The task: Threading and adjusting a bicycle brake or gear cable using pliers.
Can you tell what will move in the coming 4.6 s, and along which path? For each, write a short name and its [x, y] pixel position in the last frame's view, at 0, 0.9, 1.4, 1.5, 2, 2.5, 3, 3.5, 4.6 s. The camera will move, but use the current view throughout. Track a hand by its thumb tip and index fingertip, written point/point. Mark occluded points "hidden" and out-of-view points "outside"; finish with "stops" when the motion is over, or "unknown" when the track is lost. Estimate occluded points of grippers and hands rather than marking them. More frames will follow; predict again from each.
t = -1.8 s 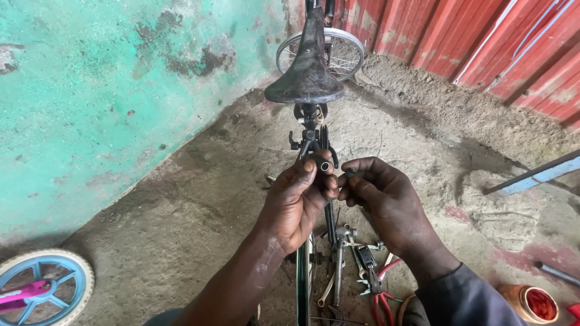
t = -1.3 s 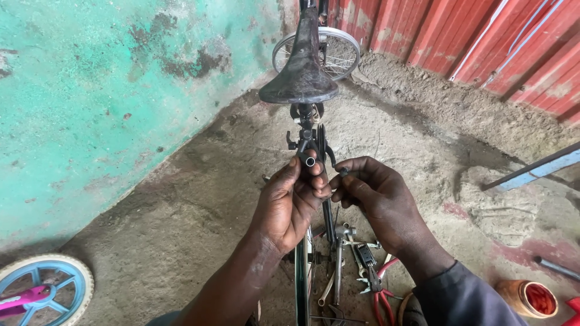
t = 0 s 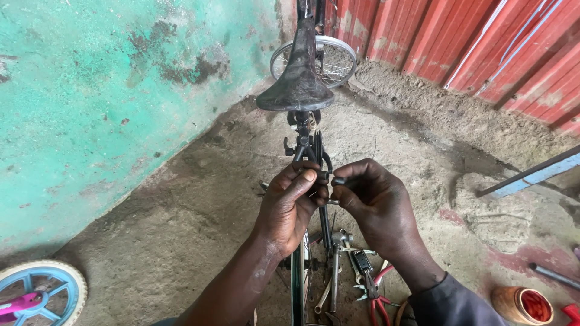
short black metal tube: [317, 175] [323, 183] [324, 188] [324, 188] [330, 183] hidden hidden hidden hidden
red-handled combination pliers: [374, 300] [374, 300] [374, 300] [374, 300] [374, 300] [374, 300] [374, 300] [372, 289] [384, 243]
left hand: [313, 174]/[317, 168] [321, 184]/[323, 179] [322, 187]/[326, 188] [322, 188]/[326, 190] [328, 186]/[331, 192] [325, 185]/[319, 212] [362, 204]/[361, 233] [343, 193]/[344, 213] [336, 204]/[337, 208]
right hand: [328, 191]/[331, 177] [329, 192]/[332, 180] [326, 192]/[325, 185] [329, 193]/[326, 187] [332, 192]/[329, 181] [368, 172]/[368, 159] [390, 172]/[386, 171] [365, 281]/[367, 286] [380, 244]/[370, 251]

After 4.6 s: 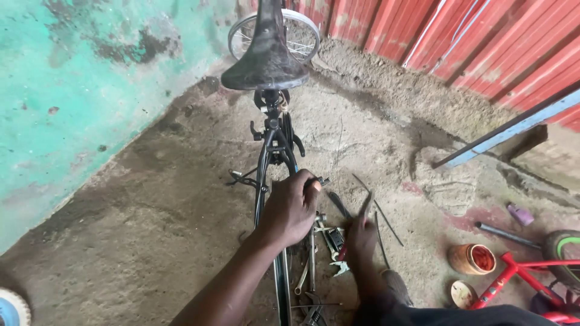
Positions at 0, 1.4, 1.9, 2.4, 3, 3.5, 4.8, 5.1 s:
short black metal tube: hidden [312, 173] [313, 178] [311, 185] [311, 180] [308, 175] [314, 170] [296, 165]
small black end cap: hidden [318, 171] [321, 177] [324, 183] [322, 180] hidden hidden hidden
red-handled combination pliers: [360, 220] [359, 172] [363, 174] [354, 181] [355, 181] [335, 191] [362, 172] [342, 194]
left hand: [317, 187]/[318, 191] [306, 181]/[310, 187] [314, 184]/[314, 184] [319, 188]/[320, 176] [315, 186]/[317, 179] [308, 181]/[312, 184] [313, 174]/[328, 171] [296, 175]/[302, 157]
right hand: [356, 221]/[347, 230] [346, 188]/[339, 186] [346, 173]/[341, 185] [329, 183]/[326, 184] [331, 184]/[324, 177] [334, 196]/[323, 200] [347, 189]/[334, 193] [337, 202]/[336, 213]

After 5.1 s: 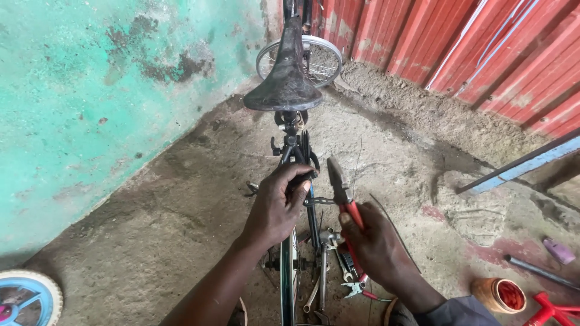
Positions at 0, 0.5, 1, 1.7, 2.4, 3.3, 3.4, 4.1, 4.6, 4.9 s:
red-handled combination pliers: [347, 206] [337, 210] [332, 210] [326, 211] [337, 190] [331, 205] [329, 206] [325, 211] stops
left hand: [305, 186]/[312, 170] [306, 186]/[306, 183] [307, 187]/[305, 185] [304, 183]/[304, 182] [317, 186]/[322, 193] [303, 181]/[303, 167] [303, 185]/[302, 167] [304, 186]/[302, 177] stops
right hand: [342, 215]/[341, 226] [332, 221]/[334, 242] [327, 226]/[325, 237] [325, 224]/[313, 234] [332, 206]/[333, 225] [325, 223]/[324, 238] [323, 223]/[324, 237] [318, 225]/[328, 245] [316, 225]/[327, 243] [316, 230]/[322, 244]

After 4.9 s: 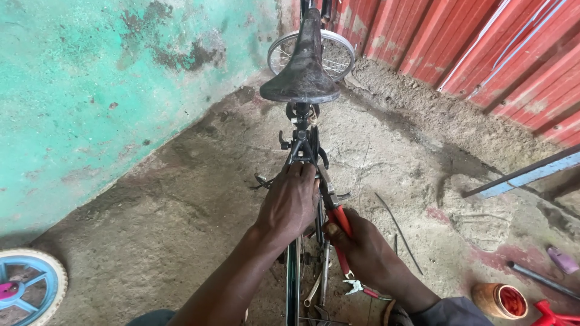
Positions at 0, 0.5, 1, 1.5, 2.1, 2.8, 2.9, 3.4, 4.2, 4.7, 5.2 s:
short black metal tube: hidden hidden hidden hidden hidden [319, 191] [326, 176] [315, 168] [334, 173] [338, 174] [346, 177]
red-handled combination pliers: [335, 209] [336, 208] [340, 208] [346, 213] [337, 223] [362, 209] [362, 207] [344, 208] [383, 198] [389, 186] [377, 189]
left hand: [313, 182]/[313, 170] [315, 181]/[316, 172] [302, 189]/[311, 170] [316, 181]/[320, 191] [312, 189]/[312, 200] [339, 209]/[341, 201] [325, 196]/[320, 181] [314, 179]/[313, 166] [332, 179]/[331, 173] [334, 180]/[335, 175] [354, 179]/[358, 168]
right hand: [328, 225]/[333, 240] [331, 223]/[325, 233] [333, 229]/[329, 231] [344, 233]/[347, 241] [342, 250]/[342, 223] [367, 231]/[360, 225] [357, 229]/[351, 226] [343, 226]/[323, 217] [376, 186]/[350, 191] [373, 167]/[358, 174] [358, 177]/[351, 183]

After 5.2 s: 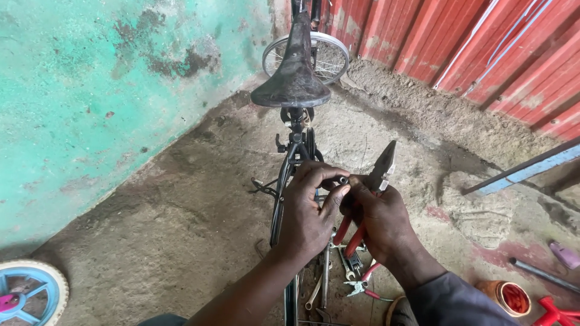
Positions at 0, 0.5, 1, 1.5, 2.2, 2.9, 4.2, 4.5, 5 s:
short black metal tube: [336, 182] [338, 191] [333, 191] [332, 198] [339, 213] [346, 230] [313, 196] [283, 190] [280, 190]
red-handled combination pliers: [369, 193] [369, 196] [367, 205] [350, 300] stops
long black cable housing: [398, 230] [398, 230] [398, 230] [398, 230] [398, 230] [398, 230] [375, 190] [389, 186] [380, 205]
left hand: [344, 184]/[348, 172] [340, 192]/[344, 186] [338, 201]/[337, 197] [340, 206]/[329, 206] [342, 229]/[333, 237] [362, 226]/[357, 229] [311, 180]/[321, 206] [285, 170]/[289, 196] [278, 164]/[273, 195]
right hand: [350, 180]/[345, 187] [345, 184]/[339, 191] [355, 199]/[349, 200] [314, 310]/[318, 292] [333, 304]/[329, 297] [410, 266]/[414, 262] [373, 199]/[368, 199] [355, 185]/[349, 179] [346, 200]/[363, 219]

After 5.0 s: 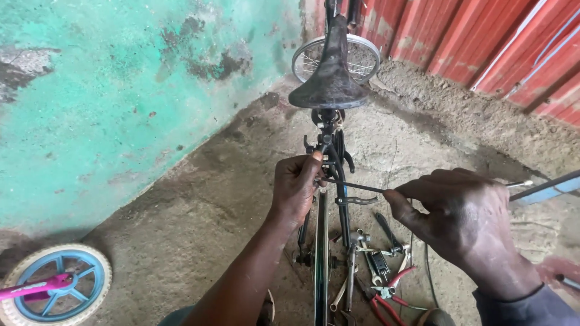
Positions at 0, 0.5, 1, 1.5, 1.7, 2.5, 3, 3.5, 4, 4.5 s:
short black metal tube: [320, 179] [336, 186] [352, 193] [359, 180] [359, 181] [361, 197] [362, 188] [346, 165] [343, 176] [347, 176]
long black cable housing: [426, 193] [432, 201] [470, 192] [468, 192] [472, 193] [464, 200] [384, 191] [383, 178] [430, 215] [443, 219]
left hand: [320, 155]/[314, 184] [328, 167]/[325, 186] [347, 201]/[353, 189] [355, 185]/[372, 180] [355, 185]/[371, 180] [348, 209]/[363, 194] [358, 193]/[365, 191] [346, 171]/[358, 162] [328, 163]/[333, 165] [337, 165]/[335, 163]
right hand: [388, 190]/[404, 208] [386, 198]/[406, 215] [378, 200]/[378, 200] [380, 188]/[382, 188] [380, 187]/[384, 188] [379, 197]/[377, 199] [377, 190]/[376, 194] [384, 183]/[372, 173] [368, 193]/[362, 190] [371, 189]/[365, 188]

